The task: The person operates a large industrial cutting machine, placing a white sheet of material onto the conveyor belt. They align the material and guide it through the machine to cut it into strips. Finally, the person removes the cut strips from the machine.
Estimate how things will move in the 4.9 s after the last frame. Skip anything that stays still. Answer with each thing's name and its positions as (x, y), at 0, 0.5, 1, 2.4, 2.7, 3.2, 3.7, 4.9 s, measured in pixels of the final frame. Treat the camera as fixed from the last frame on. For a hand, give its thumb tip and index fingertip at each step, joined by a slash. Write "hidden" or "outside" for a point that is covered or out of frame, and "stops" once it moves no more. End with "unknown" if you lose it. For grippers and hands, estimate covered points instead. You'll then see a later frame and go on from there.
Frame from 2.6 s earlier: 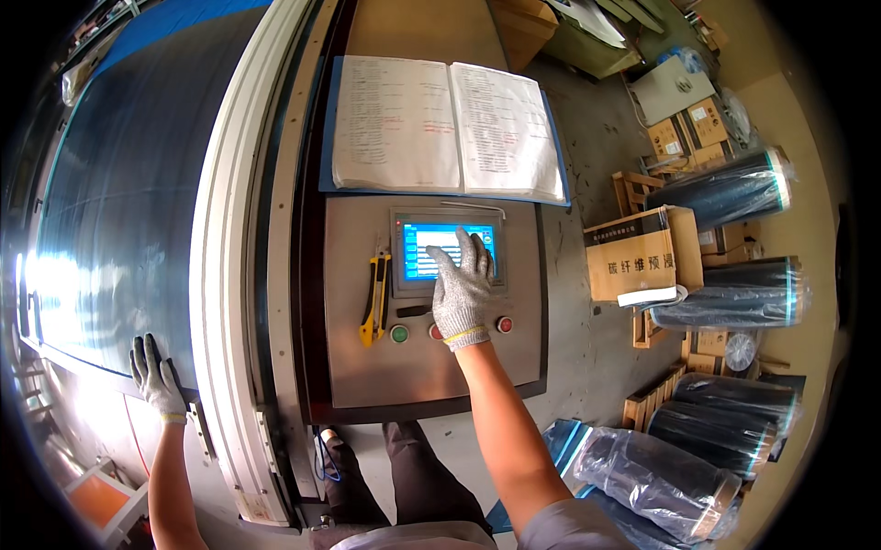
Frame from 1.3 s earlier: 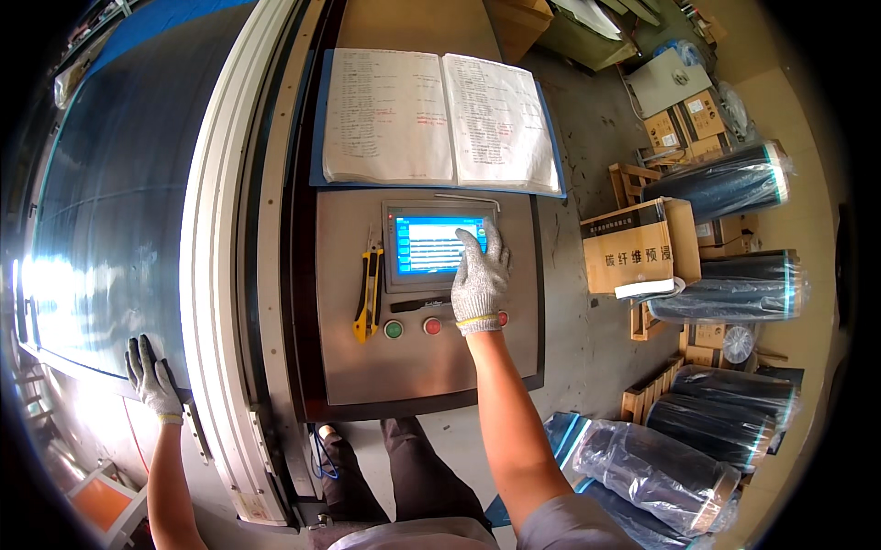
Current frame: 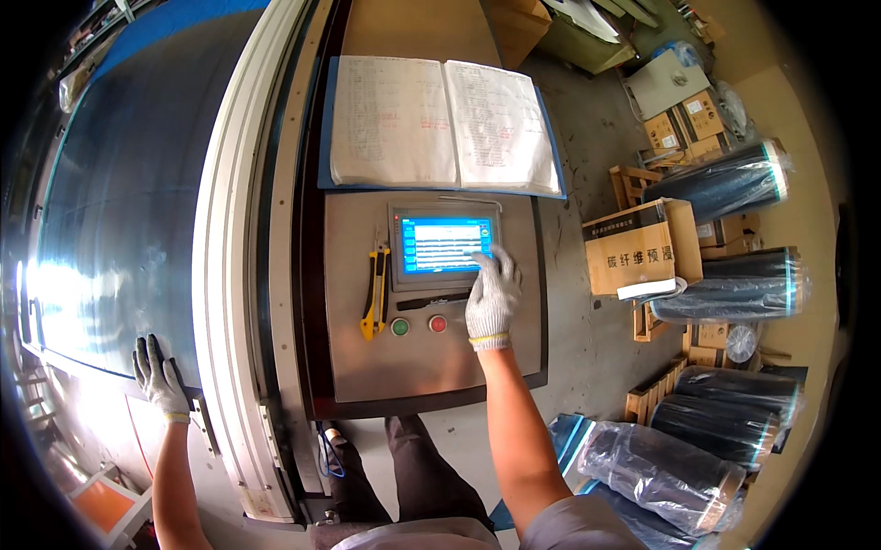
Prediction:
right hand: (482, 278)/(476, 260) (410, 345)/(408, 323) (406, 339)/(409, 317) (406, 331)/(427, 313) stops

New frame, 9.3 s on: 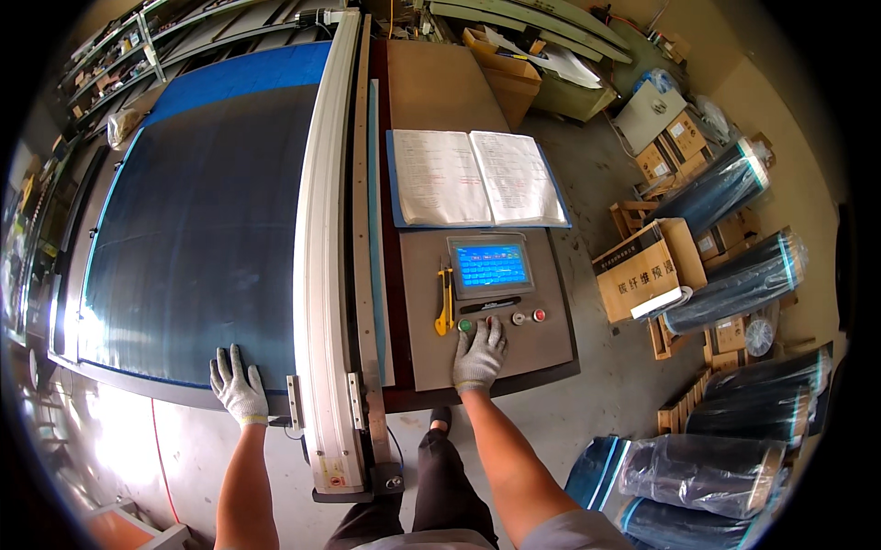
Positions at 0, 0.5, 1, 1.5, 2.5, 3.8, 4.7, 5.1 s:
narrow blue-edged offcut strip: (374, 228) (374, 228) (374, 228) (373, 224) (503, 347) (719, 251) (668, 308) (668, 308)
left hand: (249, 369)/(232, 348) (248, 370)/(231, 349) (262, 478)/(268, 480) (413, 469)/(416, 472) (490, 477)/(481, 468) (458, 352)/(429, 352) (457, 317)/(436, 297) (517, 369)/(504, 348)
right hand: (464, 331)/(482, 323) (464, 332)/(483, 322) (465, 333)/(483, 321) (394, 392)/(389, 369) (556, 414)/(548, 415) (739, 262)/(737, 263) (600, 499)/(594, 501) outside

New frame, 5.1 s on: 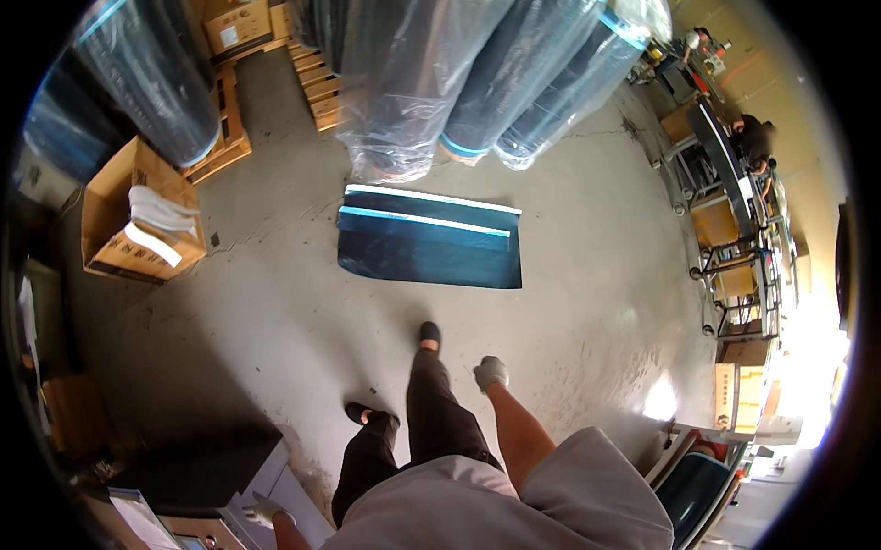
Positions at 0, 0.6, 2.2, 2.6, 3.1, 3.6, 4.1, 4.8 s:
black sheet with white paper backing: (424, 252) (424, 252) (411, 289) (382, 334) (416, 484) (469, 536) (535, 547) hidden
left hand: (252, 492)/(242, 509) (448, 341)/(439, 329) (493, 331)/(490, 324) (489, 469)/(436, 487) outside outside outside outside
right hand: (478, 369)/(480, 368) (521, 313)/(519, 319) (550, 298)/(542, 283) (443, 421)/(450, 424) (463, 519)/(447, 505) outside outside unknown

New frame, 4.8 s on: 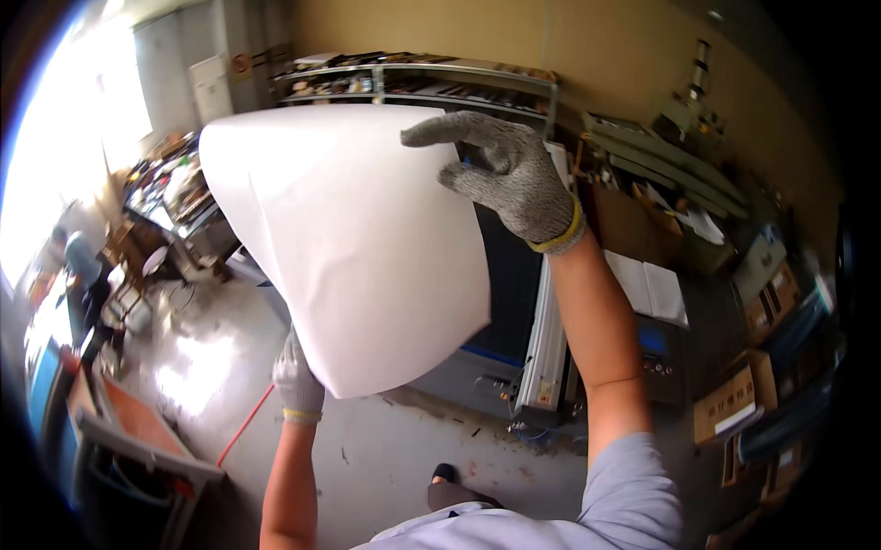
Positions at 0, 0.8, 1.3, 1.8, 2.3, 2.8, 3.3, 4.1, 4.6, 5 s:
black sheet with white paper backing: (358, 241) (419, 261) (462, 269) (466, 280) (478, 280) (480, 281) (474, 276) (472, 276) (467, 278) (460, 282)
left hand: (314, 357)/(299, 330) (335, 316)/(348, 301) (385, 327)/(394, 299) (370, 278)/(381, 284) (393, 309)/(399, 294) (401, 309)/(410, 294) (403, 310)/(411, 294) (410, 304)/(418, 291) (403, 305)/(400, 303) (399, 307)/(393, 310)
right hand: (435, 189)/(406, 152) (457, 318)/(459, 307) (497, 336)/(506, 341) (513, 340)/(515, 344) (553, 324)/(564, 315) (604, 377)/(608, 379) stops

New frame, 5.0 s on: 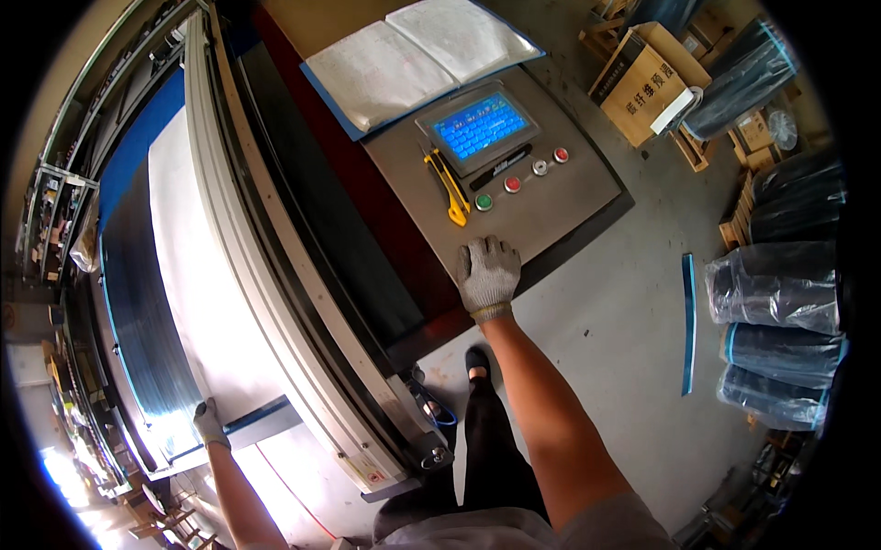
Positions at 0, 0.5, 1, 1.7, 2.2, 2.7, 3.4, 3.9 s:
black sheet with white paper backing: (218, 282) (213, 291) (210, 288) (220, 268) (220, 268) (220, 268) (228, 258) (223, 263)
long metal clamp bar: (281, 227) (281, 227) (281, 227) (282, 229) (362, 170) (353, 148) (372, 140) (372, 140)
left hand: (208, 396)/(211, 396) (203, 399)/(207, 397) (199, 400)/(194, 399) (455, 462)/(459, 450) (415, 469)/(412, 452) (218, 423)/(211, 424) (224, 394)/(227, 400) (223, 407)/(225, 404)
right hand: (464, 247)/(474, 251) (462, 246)/(474, 248) (460, 249)/(471, 248) (400, 405)/(408, 377) (497, 335)/(493, 319) (482, 302)/(474, 274) (379, 319)/(373, 300) (386, 323)/(379, 309)

